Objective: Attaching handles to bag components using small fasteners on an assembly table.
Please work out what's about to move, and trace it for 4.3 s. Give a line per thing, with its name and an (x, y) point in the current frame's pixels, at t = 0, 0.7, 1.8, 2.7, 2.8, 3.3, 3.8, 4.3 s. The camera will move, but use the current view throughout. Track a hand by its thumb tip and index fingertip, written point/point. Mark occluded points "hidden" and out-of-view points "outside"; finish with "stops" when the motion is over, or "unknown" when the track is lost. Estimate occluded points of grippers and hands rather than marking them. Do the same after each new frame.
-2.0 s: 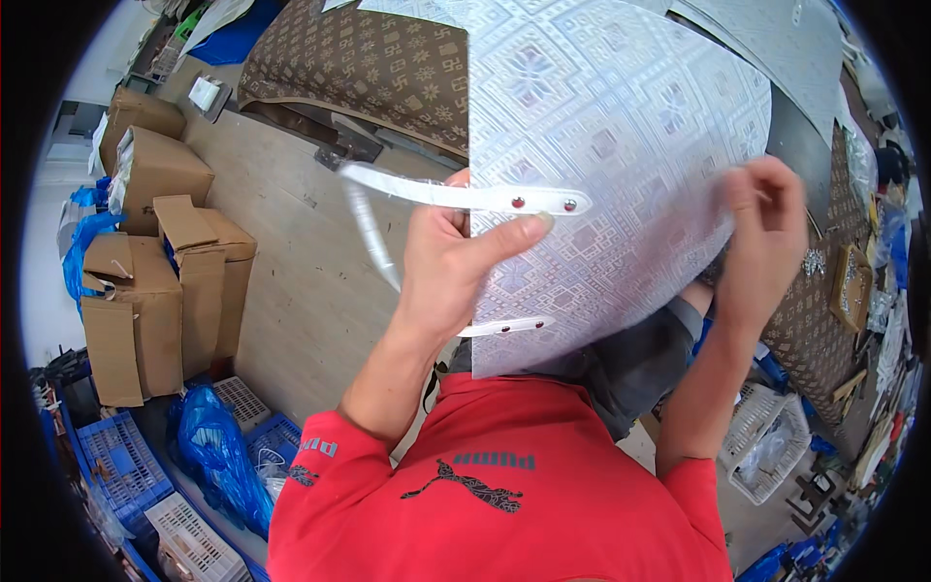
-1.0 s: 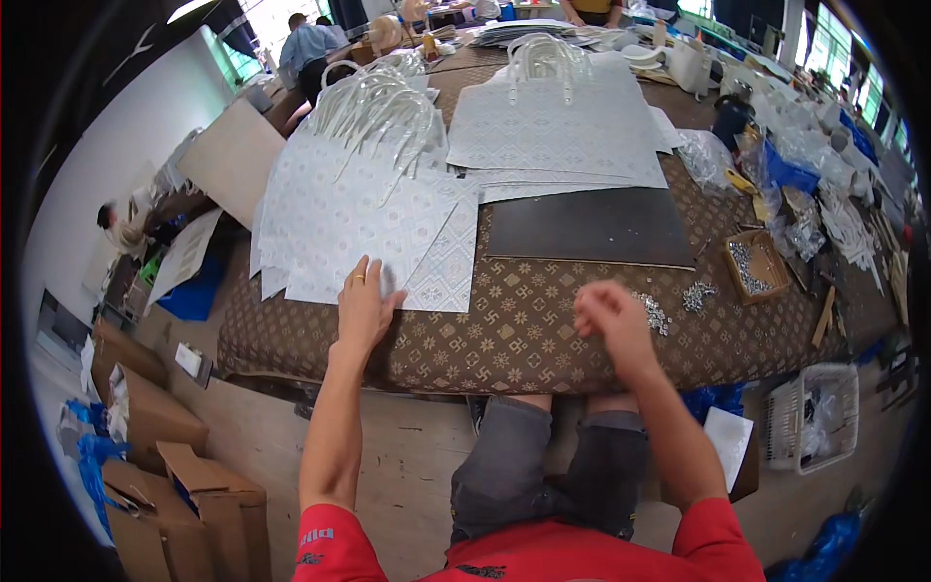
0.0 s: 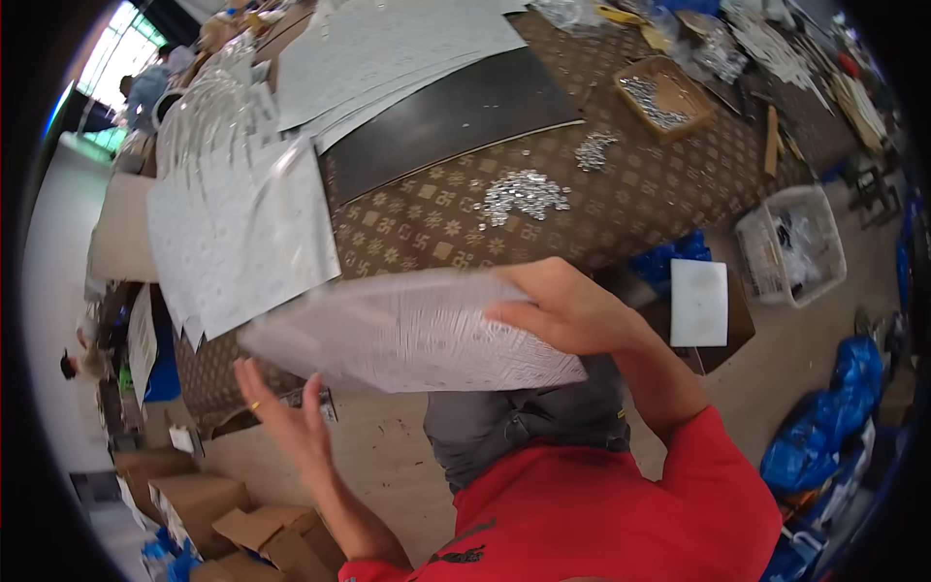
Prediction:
white patterned bag panel with handle: (415, 332) (489, 420) (455, 426) (508, 390) (504, 390) (491, 408) (499, 419) (496, 421)
left hand: (300, 376)/(251, 359) (384, 420)/(376, 409) (426, 410)/(413, 411) (424, 376)/(424, 373) (425, 369)/(426, 367) (441, 389)/(439, 393) (437, 414)/(440, 406) (369, 441)/(349, 445)
right hand: (499, 310)/(467, 279) (626, 142)/(628, 135) (439, 415)/(439, 404) (608, 168)/(613, 161) (608, 167)/(613, 161) (469, 364)/(475, 363) (454, 394)/(451, 372) (530, 214)/(537, 192)

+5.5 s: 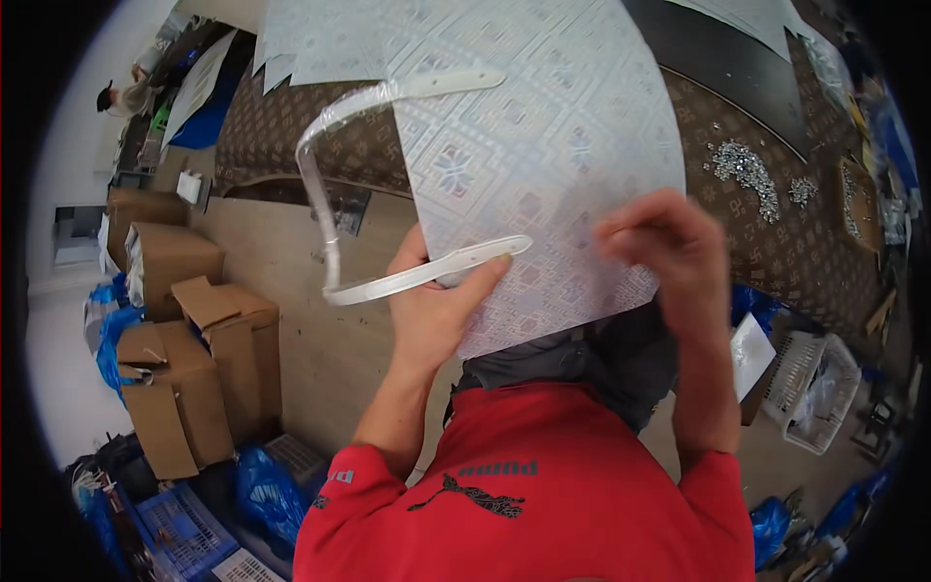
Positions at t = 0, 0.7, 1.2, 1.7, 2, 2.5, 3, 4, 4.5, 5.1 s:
white patterned bag panel with handle: (535, 153) (564, 149) (541, 180) (553, 196) (559, 173) (566, 153) (606, 143) (550, 183) (449, 305) (565, 345)
left hand: (498, 261)/(470, 221) (522, 268)/(496, 263) (475, 259)/(452, 221) (481, 248)/(460, 215) (501, 251)/(479, 233) (517, 273)/(493, 266) (521, 274)/(504, 262) (444, 177)/(454, 170) (267, 337)/(302, 272) (526, 349)/(537, 344)
right hand: (615, 241)/(617, 225) (533, 269)/(546, 250) (705, 204)/(719, 187) (776, 192)/(779, 190) (774, 187)/(766, 173) (522, 279)/(524, 259) (532, 271)/(555, 255) (801, 203)/(802, 199) (813, 186)/(809, 180) (565, 342)/(565, 337)

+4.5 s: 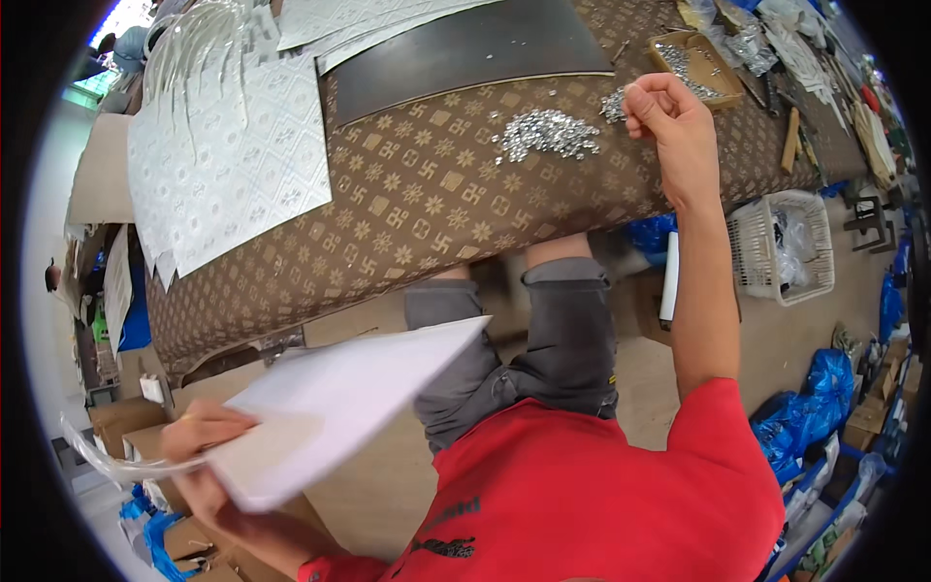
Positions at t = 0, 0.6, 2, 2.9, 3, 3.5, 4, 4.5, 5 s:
white patterned bag panel with handle: (342, 400) (443, 390) (467, 361) (487, 382) (444, 374) (335, 282) (392, 304) (381, 289) (411, 267)
left hand: (230, 471)/(234, 421) (419, 406)/(414, 401) (429, 373)/(438, 357) (408, 391)/(416, 380) (345, 406)/(340, 380) (243, 324)/(247, 297) (315, 358)/(307, 342) (374, 347)/(350, 332) (398, 346)/(376, 335)
right hand: (629, 95)/(624, 92) (439, 388)/(440, 383) (500, 308)/(494, 306) (496, 298)/(496, 267) (523, 169)/(536, 143) (558, 123)/(566, 124) (505, 145)/(503, 138) (403, 326)/(395, 317) (424, 309)/(422, 285)

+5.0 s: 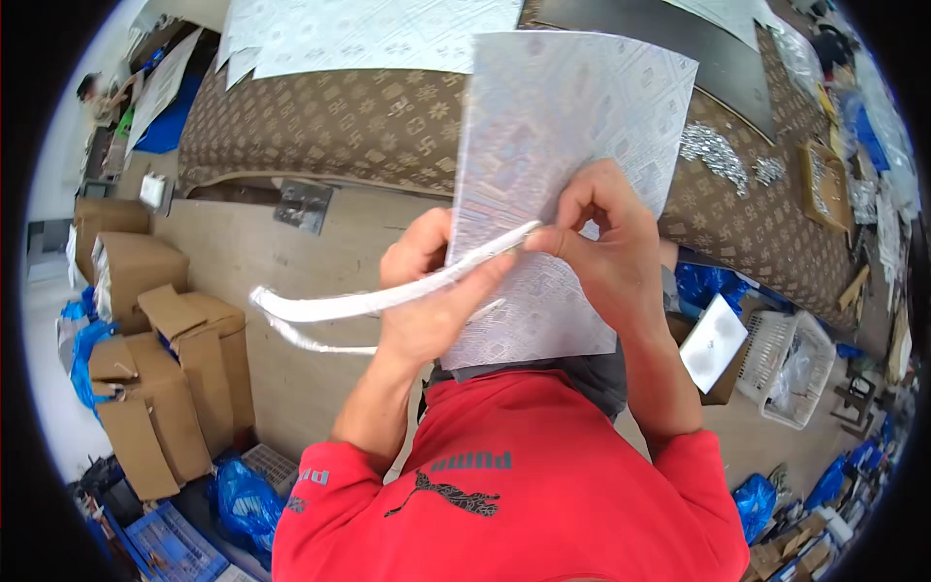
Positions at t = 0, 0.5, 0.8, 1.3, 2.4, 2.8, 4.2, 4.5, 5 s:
white patterned bag panel with handle: (560, 189) (486, 194) (483, 194) (523, 189) (489, 200) (539, 84) outside stops
white patterned bag panel with handle: (364, 29) (364, 29) (364, 29) (364, 29) (364, 29) (364, 29) (463, 113) (495, 181) (547, 346)
left hand: (499, 261)/(483, 238) (424, 227)/(401, 194) (417, 231)/(393, 199) (473, 235)/(451, 216) (422, 235)/(423, 207) (356, 215)/(326, 176) (511, 271)/(547, 239) (310, 157)/(245, 101) (443, 280)/(455, 259)
right hand: (541, 237)/(562, 212) (729, 190)/(737, 184) (736, 167)/(737, 165) (495, 236)/(494, 215) (661, 147)/(665, 127) (676, 60)/(672, 36) (588, 123)/(582, 95) (647, 229)/(636, 188) (771, 196)/(768, 192)

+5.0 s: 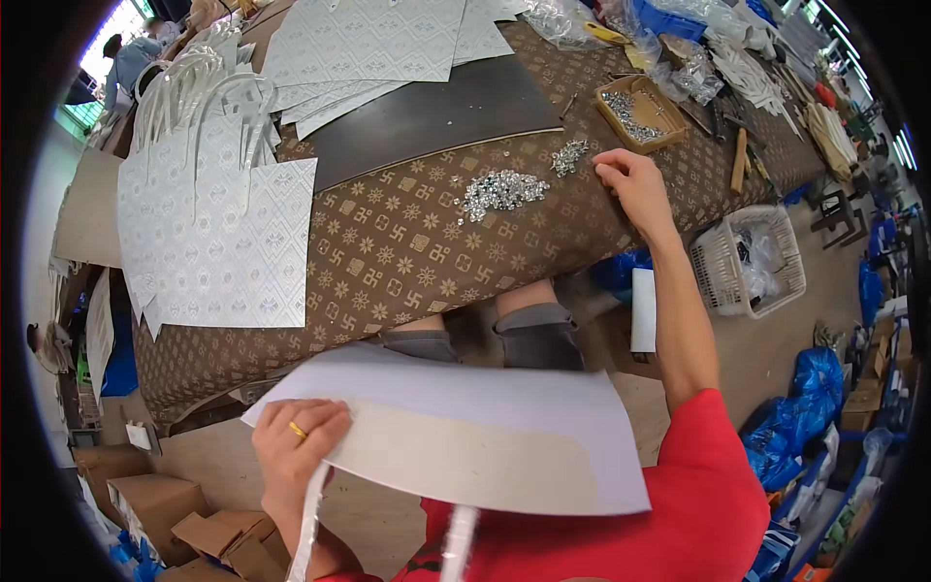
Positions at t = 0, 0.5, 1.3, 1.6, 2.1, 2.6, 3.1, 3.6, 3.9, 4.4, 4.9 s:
white patterned bag panel with handle: (465, 434) (469, 409) (452, 423) (454, 409) (466, 403) (456, 389) (459, 387) (451, 407) (460, 406) (440, 422) (354, 360)
left hand: (339, 436)/(339, 419) (390, 417)/(393, 411) (403, 420)/(391, 422) (409, 418)/(397, 415) (401, 420)/(409, 431) (430, 416)/(429, 424) (430, 406)/(423, 408) (415, 407)/(422, 410) (418, 410)/(427, 412) (347, 449)/(349, 430) (320, 413)/(298, 384)
right hand: (598, 168)/(596, 166) (578, 168)/(581, 166) (428, 418)/(432, 414) (427, 411)/(430, 403) (579, 176)/(581, 166) (573, 163)/(575, 156) (582, 166)/(581, 165) (451, 390)/(451, 385) (449, 398)/(446, 388) (521, 205)/(524, 185) (533, 171)/(534, 164)

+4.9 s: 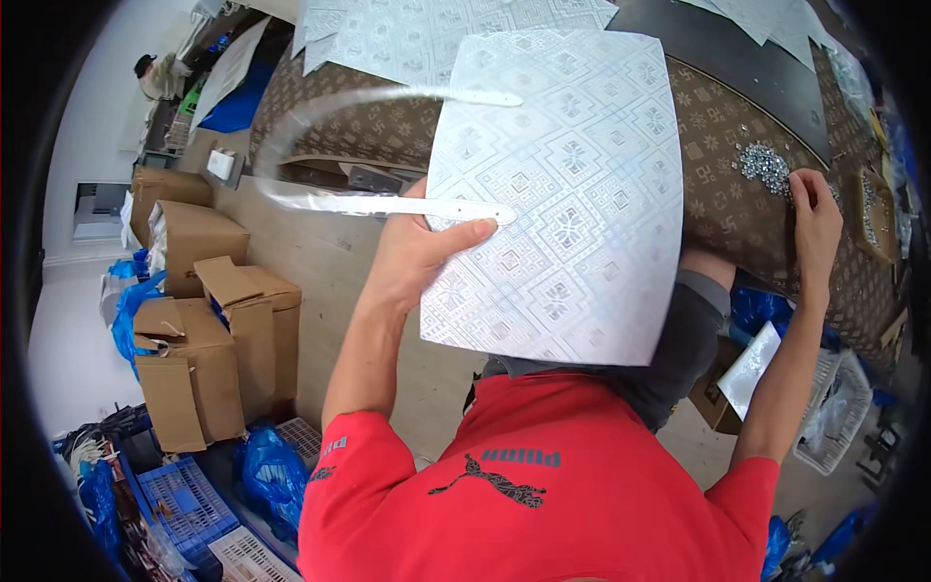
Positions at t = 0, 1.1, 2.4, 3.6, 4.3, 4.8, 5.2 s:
white patterned bag panel with handle: (556, 201) (588, 166) (613, 211) (618, 164) (595, 196) (595, 175) (482, 133)
left hand: (497, 226)/(484, 182) (539, 260)/(524, 230) (528, 256)/(518, 233) (544, 266)/(525, 267) (473, 252)/(476, 245) (502, 159)/(495, 145) (352, 198)/(348, 157)
right hand: (797, 180)/(798, 175) (561, 259)/(564, 246) (795, 194)/(803, 186) (550, 273)/(558, 258) (799, 195)/(802, 191) (821, 215)/(822, 213) (834, 218)/(833, 209)

